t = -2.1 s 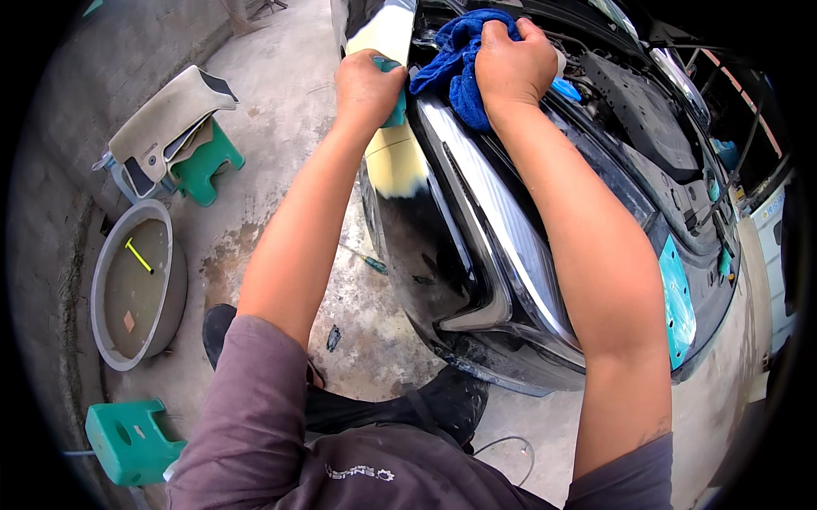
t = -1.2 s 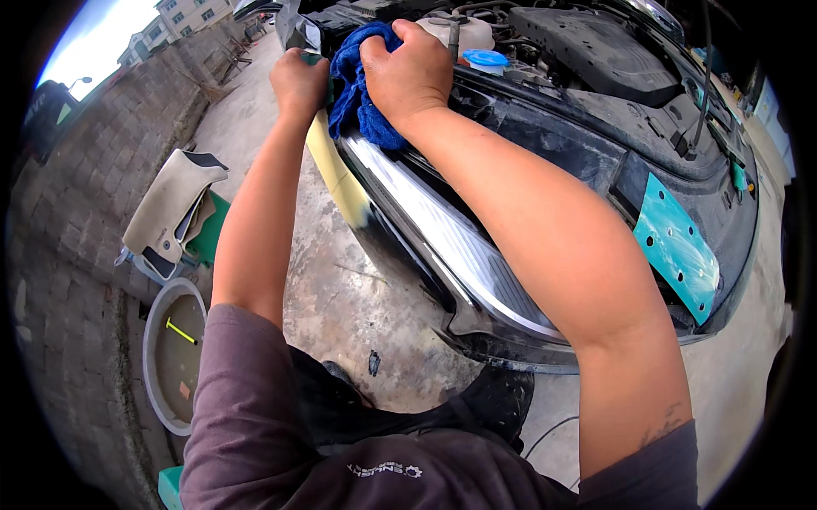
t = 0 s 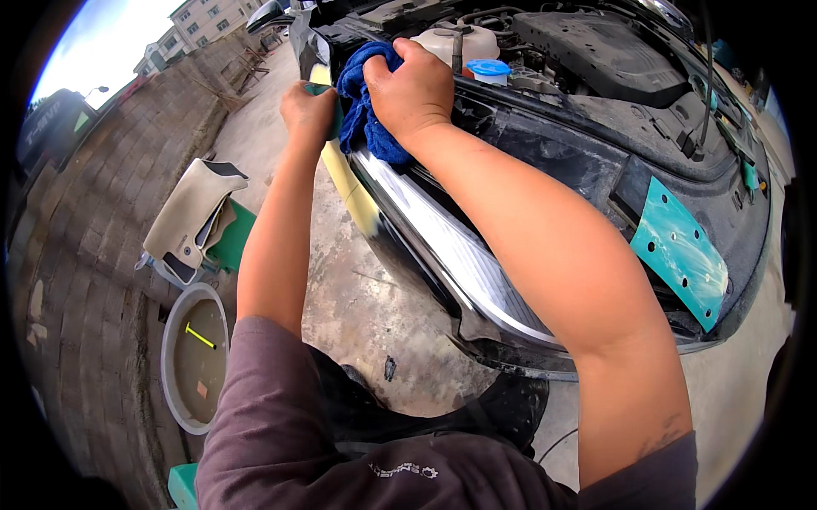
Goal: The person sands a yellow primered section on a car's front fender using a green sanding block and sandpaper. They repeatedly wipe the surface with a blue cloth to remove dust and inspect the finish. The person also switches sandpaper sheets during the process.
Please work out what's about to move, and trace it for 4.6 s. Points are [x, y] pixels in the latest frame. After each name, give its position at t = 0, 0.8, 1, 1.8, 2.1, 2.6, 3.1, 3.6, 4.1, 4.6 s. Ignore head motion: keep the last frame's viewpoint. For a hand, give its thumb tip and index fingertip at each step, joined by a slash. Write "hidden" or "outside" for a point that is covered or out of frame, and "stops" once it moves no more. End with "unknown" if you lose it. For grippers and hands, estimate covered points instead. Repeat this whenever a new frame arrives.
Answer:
blue cloth: [361, 102] [368, 105] [370, 105] [390, 93] [403, 86] [393, 89] [401, 89] [400, 87] [393, 91] [393, 93]
green sanding block: [328, 107] [334, 90] [337, 96] [354, 175] [373, 167] [341, 125] [389, 200] [363, 172] [363, 178] [383, 200]
left hand: [329, 90]/[317, 89] [336, 79]/[321, 80] [344, 78]/[326, 76] [350, 149]/[345, 154] [363, 146]/[356, 152] [350, 124]/[344, 129] [376, 177]/[374, 184] [368, 166]/[366, 175] [370, 170]/[366, 177] [382, 185]/[380, 195]
right hand: [375, 58]/[396, 49] [383, 55]/[399, 56] [385, 52]/[403, 49] [389, 50]/[412, 36] [391, 47]/[419, 32] [380, 49]/[409, 31] [389, 47]/[415, 32] [386, 47]/[412, 31] [379, 50]/[405, 32] [380, 53]/[407, 33]

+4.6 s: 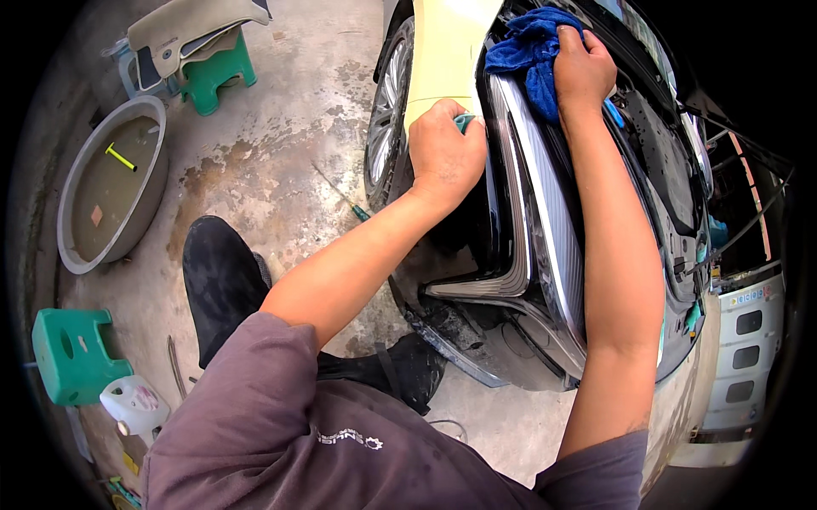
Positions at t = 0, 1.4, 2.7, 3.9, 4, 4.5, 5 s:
blue cloth: [530, 54] [491, 75] [487, 67] [515, 73] [518, 73] [513, 72] [520, 85]
green sanding block: [463, 124] [459, 117] [446, 89] [439, 173] [432, 156] [432, 151] [341, 205]
left hand: [476, 112]/[462, 117] [478, 117]/[461, 118] [466, 98]/[446, 99] [495, 204]/[476, 144] [500, 200]/[476, 125] [437, 164]/[427, 128] [336, 192]/[347, 181]
right hand: [563, 27]/[578, 31] [515, 74]/[503, 61] [498, 69]/[512, 62] [515, 72]/[534, 53] [519, 71]/[539, 52] [521, 69]/[534, 49] [538, 77]/[529, 50]

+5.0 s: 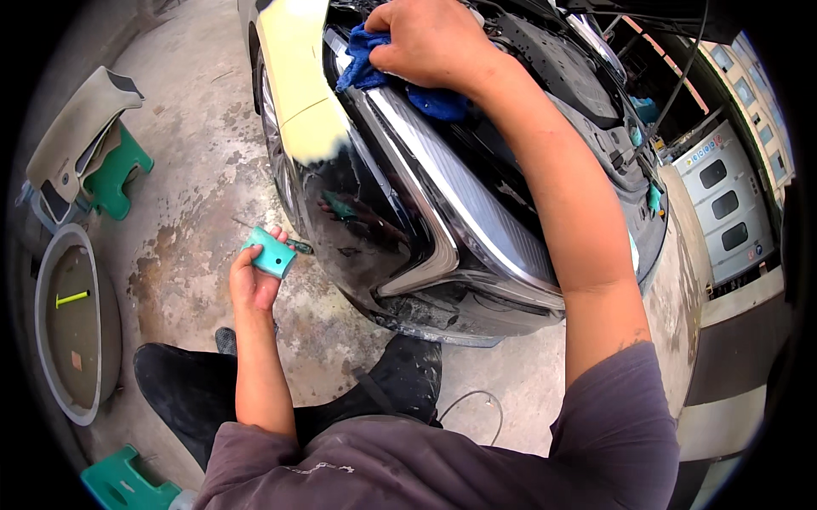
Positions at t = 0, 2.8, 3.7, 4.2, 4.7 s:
blue cloth: [373, 64] hidden hidden hidden [335, 30]
green sanding block: [269, 252] [246, 333] hidden hidden [259, 248]
left hand: [258, 243]/[265, 227] [263, 346]/[264, 342] [253, 361]/[258, 360] [259, 361]/[263, 362] [261, 254]/[264, 245]
right hand: [386, 48]/[369, 26] outside outside/[401, 0] outside outside

